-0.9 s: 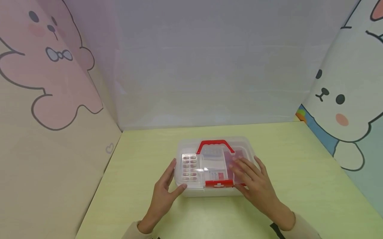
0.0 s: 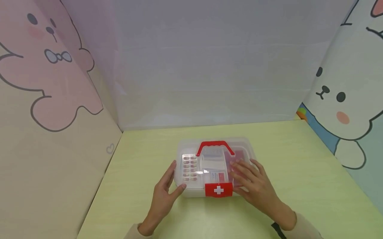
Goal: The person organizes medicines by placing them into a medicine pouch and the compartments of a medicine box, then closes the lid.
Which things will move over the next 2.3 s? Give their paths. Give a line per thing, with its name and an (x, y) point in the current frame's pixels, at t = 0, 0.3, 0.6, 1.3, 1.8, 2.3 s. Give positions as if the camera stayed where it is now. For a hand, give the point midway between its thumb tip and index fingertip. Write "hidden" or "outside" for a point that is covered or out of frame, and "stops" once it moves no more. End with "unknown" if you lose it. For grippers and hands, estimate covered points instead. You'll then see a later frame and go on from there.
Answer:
clear plastic medicine box with red handle and latch: (215, 168) (215, 168) (216, 169) (216, 166) (217, 161) (217, 153)
left hand: (180, 173) (180, 174) (180, 175) (181, 177) (183, 170) (184, 161)
right hand: (230, 181) (230, 184) (229, 185) (234, 180) (233, 173) (234, 163)

